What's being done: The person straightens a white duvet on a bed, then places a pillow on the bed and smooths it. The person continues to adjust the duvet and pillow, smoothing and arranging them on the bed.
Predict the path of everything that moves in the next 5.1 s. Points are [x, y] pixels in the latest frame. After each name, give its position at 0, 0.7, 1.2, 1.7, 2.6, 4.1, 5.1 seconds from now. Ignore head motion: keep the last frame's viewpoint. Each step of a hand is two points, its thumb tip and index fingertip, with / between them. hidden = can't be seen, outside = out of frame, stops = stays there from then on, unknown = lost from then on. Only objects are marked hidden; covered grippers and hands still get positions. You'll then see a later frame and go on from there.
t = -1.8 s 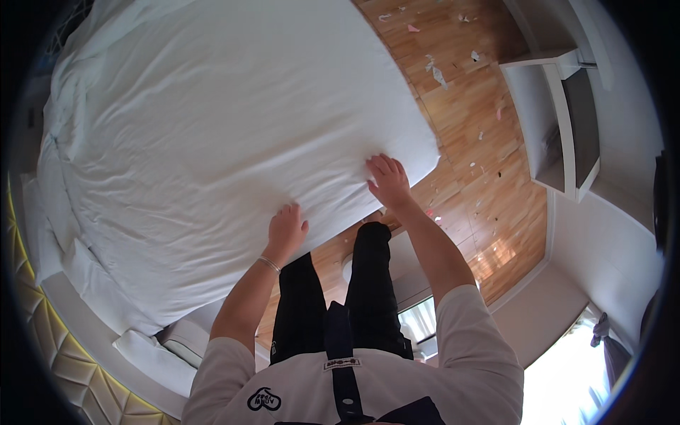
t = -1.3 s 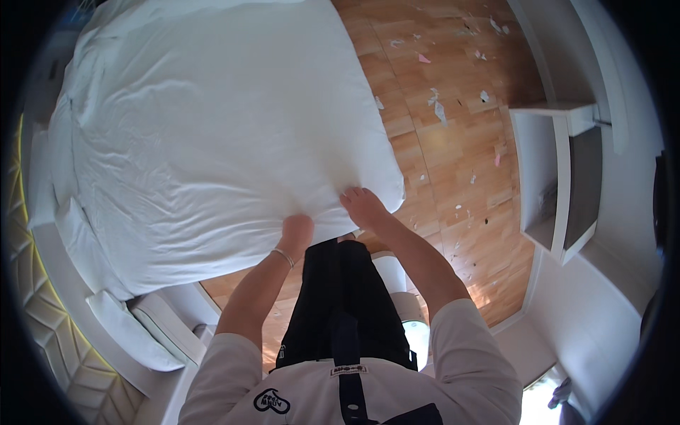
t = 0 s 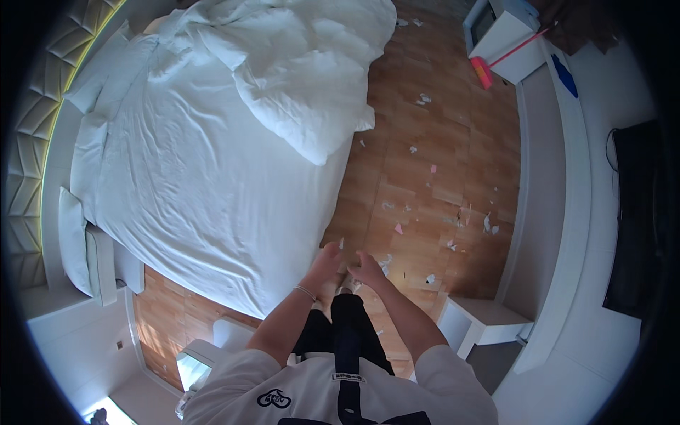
white duvet: [292, 69] [275, 38] outside outside outside [251, 70] [258, 81]
left hand: [338, 252]/[336, 242] [307, 170]/[305, 173] [256, 71]/[259, 65] [243, 8]/[241, 6] [278, 32]/[275, 21] [297, 158]/[303, 172] [311, 147]/[320, 153]
right hand: [347, 266]/[357, 250] [308, 126]/[304, 128] outside [291, 18]/[280, 4] [271, 21]/[267, 13] [298, 128]/[299, 126] [302, 119]/[300, 122]

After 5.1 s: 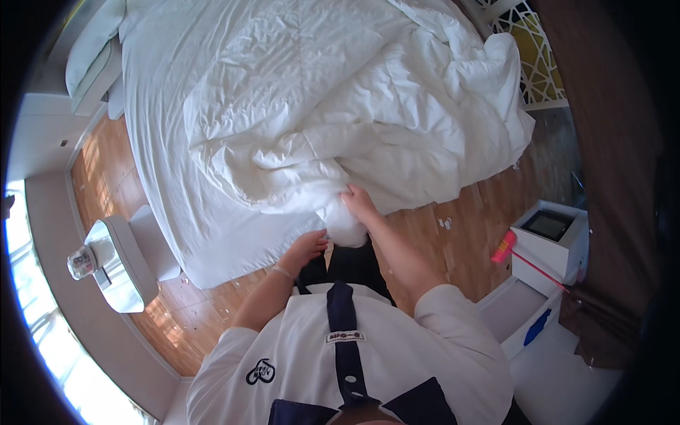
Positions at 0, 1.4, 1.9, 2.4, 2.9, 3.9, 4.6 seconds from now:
white duvet: [351, 112] [384, 112] [424, 115] [411, 101] [445, 73] [485, 72] [457, 48]
left hand: [323, 226]/[326, 229] [388, 214]/[384, 188] [441, 179]/[452, 175] [397, 199]/[392, 197] [510, 145]/[504, 143] [523, 153]/[515, 151] [515, 113]/[505, 120]
right hand: [343, 194]/[339, 189] [413, 218]/[412, 219] [474, 220]/[469, 220] [481, 166]/[477, 171] [504, 138]/[506, 139] [536, 108]/[534, 111] [528, 79]/[527, 80]

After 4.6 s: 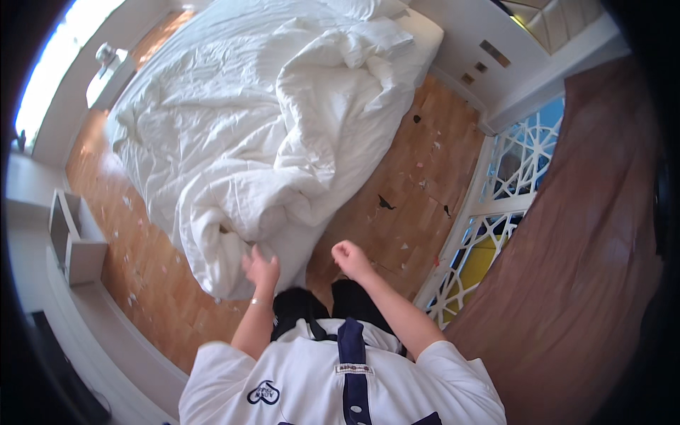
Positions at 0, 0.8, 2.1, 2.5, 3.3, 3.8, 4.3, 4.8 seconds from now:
white duvet: [260, 138] [258, 127] [246, 107] [262, 114] [289, 88] [300, 55] [294, 55] outside
left hand: [276, 258]/[254, 247] [333, 163]/[333, 158] [285, 70]/[286, 67] [224, 269]/[222, 260] [350, 113]/[338, 117] [368, 55]/[351, 47] [387, 71]/[388, 75] [392, 15]/[389, 16]
right hand: [333, 249]/[334, 251] [349, 184]/[351, 164] [346, 20]/[336, 19] [306, 147]/[285, 126] [384, 125]/[383, 120] [392, 61]/[390, 63] [372, 47]/[374, 55] outside

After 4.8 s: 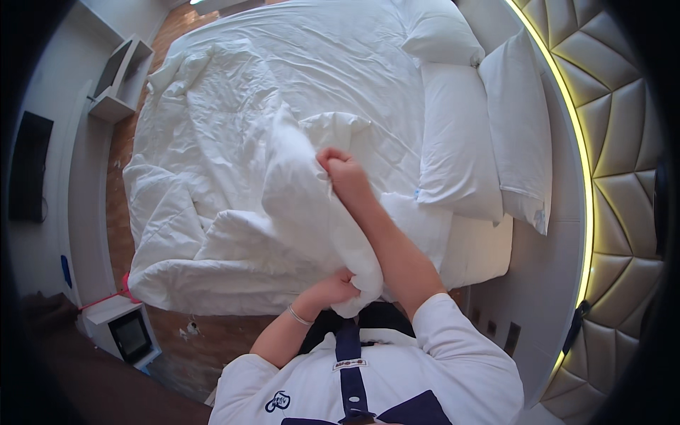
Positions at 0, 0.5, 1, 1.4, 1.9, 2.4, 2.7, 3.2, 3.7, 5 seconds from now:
white duvet: [244, 191] [248, 194] [201, 225] [206, 257] [186, 274] [186, 268] [181, 290] [188, 273] [221, 263] [221, 263]
white duvet cover with blue stripe: [420, 225] [420, 225] [420, 225] [420, 225] [420, 225] [420, 225] [420, 225] [420, 225] [420, 225] [432, 252]
left hand: [362, 289]/[371, 278] [310, 261]/[317, 261] [248, 331]/[266, 309] [273, 312]/[286, 301] [270, 276]/[270, 265] [279, 267]/[287, 265] [234, 287]/[241, 275] [279, 300]/[270, 293] [374, 278]/[367, 267] [455, 257]/[459, 240]
right hand: [319, 175]/[312, 176] [336, 267]/[331, 265] [277, 242]/[280, 249] [303, 261]/[301, 265] [227, 302]/[212, 291] [289, 319]/[293, 305] [300, 250]/[290, 243] [295, 278]/[291, 259] [396, 281]/[404, 273] [434, 277]/[459, 259]

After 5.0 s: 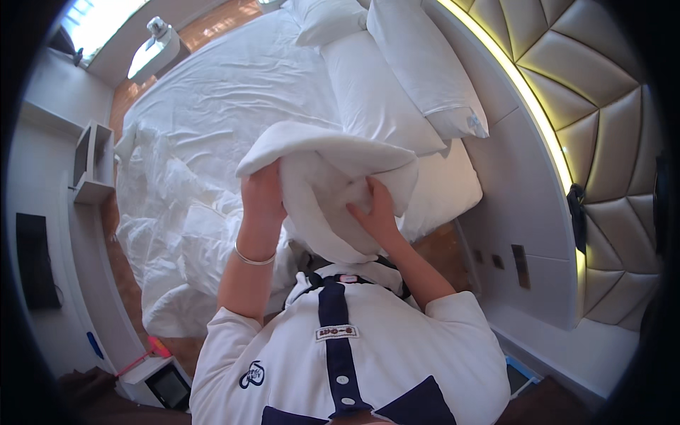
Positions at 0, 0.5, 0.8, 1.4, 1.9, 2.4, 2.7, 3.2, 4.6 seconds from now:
white duvet cover with blue stripe: [331, 181] [323, 156] [348, 176] [333, 198] [315, 173] [341, 198] [340, 187] [333, 188] [334, 196]
left hand: [282, 152]/[289, 141] [266, 69]/[286, 65] [342, 223]/[332, 195] [347, 220]/[340, 211] [196, 118]/[212, 111] [297, 113]/[305, 117] [325, 195]/[324, 188] [338, 213]/[332, 196] [324, 192]/[327, 183]
right hand: [352, 205]/[367, 179] [337, 233]/[334, 221] [374, 175]/[355, 177] [367, 146]/[349, 150] [407, 160]/[411, 156] [346, 186]/[342, 180] [373, 162]/[359, 159] [364, 181]/[338, 172] [328, 205]/[330, 187]

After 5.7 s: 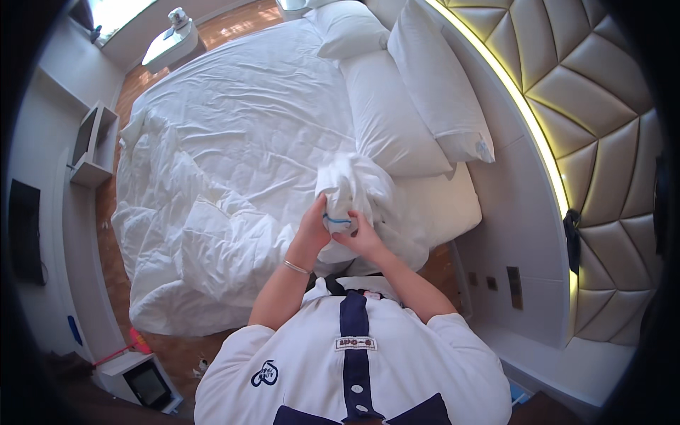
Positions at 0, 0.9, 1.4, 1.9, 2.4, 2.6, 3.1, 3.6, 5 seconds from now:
white duvet cover with blue stripe: [359, 207] [347, 211] [369, 179] [339, 172] [330, 191] [335, 190] [327, 189] [329, 192] [341, 208]
left hand: [320, 194]/[338, 193] [322, 196]/[320, 180] [352, 209]/[347, 190] [366, 229]/[365, 223] [329, 229]/[319, 227] [326, 228]/[303, 218] [319, 246]/[324, 245] [326, 233]/[321, 234] [336, 224]/[331, 223]
right hand: [338, 232]/[348, 213] [388, 182]/[376, 180] [463, 108]/[446, 104] [401, 192]/[415, 180] [341, 236]/[345, 227] [344, 251]/[347, 244] [341, 197]/[355, 183] [339, 243]/[335, 238] [383, 240]/[381, 235]

